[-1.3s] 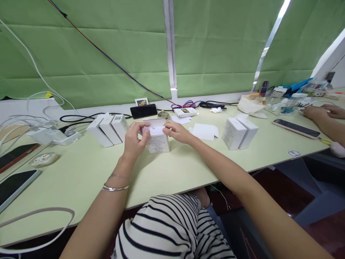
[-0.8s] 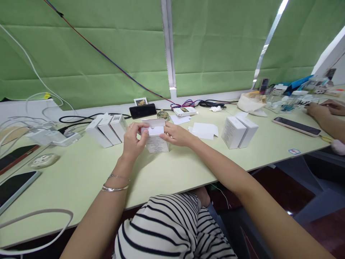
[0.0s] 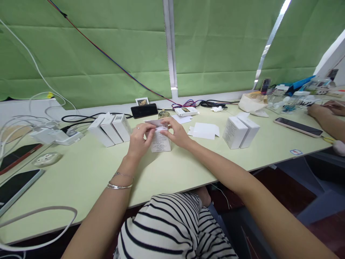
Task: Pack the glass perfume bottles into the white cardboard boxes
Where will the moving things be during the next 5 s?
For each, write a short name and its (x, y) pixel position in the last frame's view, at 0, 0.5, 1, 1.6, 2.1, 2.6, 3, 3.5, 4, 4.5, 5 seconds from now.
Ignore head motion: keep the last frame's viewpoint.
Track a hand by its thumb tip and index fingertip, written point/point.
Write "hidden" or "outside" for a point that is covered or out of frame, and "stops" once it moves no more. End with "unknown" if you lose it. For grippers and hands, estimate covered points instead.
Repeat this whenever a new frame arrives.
left hand: (154, 130)/(155, 129) (143, 124)/(141, 125) (146, 132)/(147, 126) (144, 133)/(147, 130) (146, 131)/(148, 129) (146, 130)/(148, 128) (145, 130)/(148, 127) (145, 129)/(147, 127) (146, 129)/(148, 128) (153, 132)/(151, 131) (134, 130)/(126, 123)
right hand: (161, 131)/(162, 125) (164, 128)/(167, 126) (166, 129)/(165, 129) (164, 128)/(165, 130) (164, 128)/(165, 130) (164, 127)/(163, 129) (163, 127)/(162, 129) (164, 126)/(162, 128) (164, 127)/(162, 129) (163, 136)/(161, 132) (158, 138)/(165, 127)

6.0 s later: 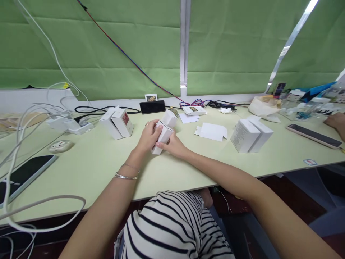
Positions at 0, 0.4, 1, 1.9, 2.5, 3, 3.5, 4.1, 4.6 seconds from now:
white perfume box with pink picture: (161, 137) (168, 132) (167, 138) (163, 134) (164, 132) (164, 132) (162, 144) (175, 139) (173, 139)
left hand: (159, 124)/(158, 122) (159, 123)/(158, 119) (159, 123)/(163, 125) (163, 128)/(161, 122) (159, 132)/(160, 119) (160, 129)/(159, 119) (156, 134)/(158, 121) (165, 143)/(164, 140) (166, 147)/(169, 140)
right hand: (156, 145)/(163, 129) (168, 135)/(173, 123) (173, 142)/(167, 133) (167, 142)/(163, 131) (167, 142)/(163, 129) (167, 141)/(165, 129) (165, 160)/(156, 132) (169, 151)/(171, 133) (167, 151)/(171, 133)

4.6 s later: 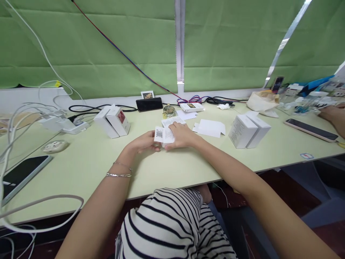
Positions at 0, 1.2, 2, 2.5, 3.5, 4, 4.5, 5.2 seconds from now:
white perfume box with pink picture: (170, 137) hidden (191, 114) (192, 114) (186, 138) (182, 140) (178, 143) (161, 139)
white cardboard inner insert: hidden (163, 144) (164, 143) (167, 143) (160, 142) (159, 144) (157, 147) hidden
left hand: (163, 145)/(166, 138) (153, 143)/(157, 139) (161, 136)/(161, 136) (161, 155)/(166, 134) (158, 149)/(163, 134) (159, 151)/(163, 136) (158, 155)/(162, 141) (154, 123)/(155, 114)

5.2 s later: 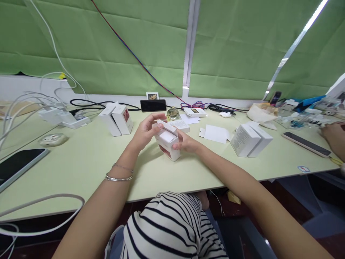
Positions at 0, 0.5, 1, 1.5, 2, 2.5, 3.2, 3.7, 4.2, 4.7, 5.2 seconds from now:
white perfume box with printed text: (180, 126) hidden hidden hidden hidden hidden hidden hidden (177, 127) (174, 127) (166, 128)
white perfume box with pink picture: (169, 141) (173, 136) (175, 137) (175, 137) (175, 137) (175, 137) (175, 138) (175, 140) (153, 125) (144, 122) (149, 121)
left hand: (164, 125)/(164, 116) (172, 133)/(162, 121) (171, 129)/(170, 129) (164, 122)/(161, 121) (166, 126)/(161, 121) (166, 128)/(165, 125) (164, 127)/(164, 125) (172, 137)/(169, 128) (153, 130)/(144, 116) (147, 128)/(138, 116) (154, 130)/(146, 117)
right hand: (174, 148)/(163, 126) (183, 120)/(180, 114) (184, 120)/(180, 122) (184, 120)/(179, 125) (183, 124)/(178, 127) (183, 125)/(177, 127) (183, 125)/(178, 129) (177, 136)/(175, 129) (189, 126)/(186, 119) (176, 127)/(185, 123) (167, 128)/(177, 122)

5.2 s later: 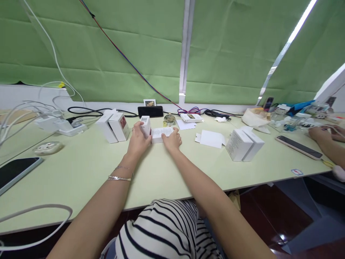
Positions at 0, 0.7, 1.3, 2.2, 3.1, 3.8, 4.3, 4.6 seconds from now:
white perfume box with printed text: (162, 135) (158, 128) (156, 129) (166, 127) (158, 127) (148, 127) (147, 124) (147, 124)
white perfume box with pink picture: (146, 127) (150, 129) (147, 128) (142, 126) (149, 126) (139, 125) stops
left hand: (150, 136)/(143, 124) (154, 138)/(145, 124) (153, 137)/(144, 128) (139, 133)/(128, 124) (144, 129)/(139, 132) (144, 139)/(137, 133) (128, 133)/(112, 120) (127, 126)/(119, 115)
right hand: (163, 134)/(173, 128) (156, 136)/(160, 128) (159, 137)/(158, 130) (158, 130)/(165, 123) (152, 136)/(158, 125) (151, 139)/(149, 126) (172, 127)/(169, 122) (161, 135)/(157, 131)

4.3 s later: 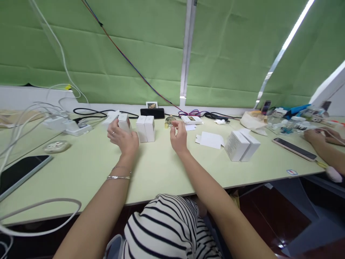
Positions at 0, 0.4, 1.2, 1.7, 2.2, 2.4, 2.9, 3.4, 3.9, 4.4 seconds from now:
white perfume box with dark picture: (109, 120) (109, 120) (139, 131) (159, 139) (169, 133) (168, 136) (171, 133) (172, 139) (174, 135) (187, 127)
glass perfume bottle: hidden hidden hidden hidden (166, 133) (165, 139) (168, 136) (167, 142) (165, 135) (159, 142)
left hand: (133, 134)/(119, 121) (131, 127)/(124, 116) unknown
right hand: (174, 128)/(171, 123) (163, 135)/(159, 132) (165, 133)/(161, 132) (153, 148)/(156, 137) (168, 144)/(167, 134) (169, 146)/(166, 135) (170, 144)/(170, 135) (178, 145)/(168, 137) (181, 143)/(173, 133) (187, 133)/(192, 125)

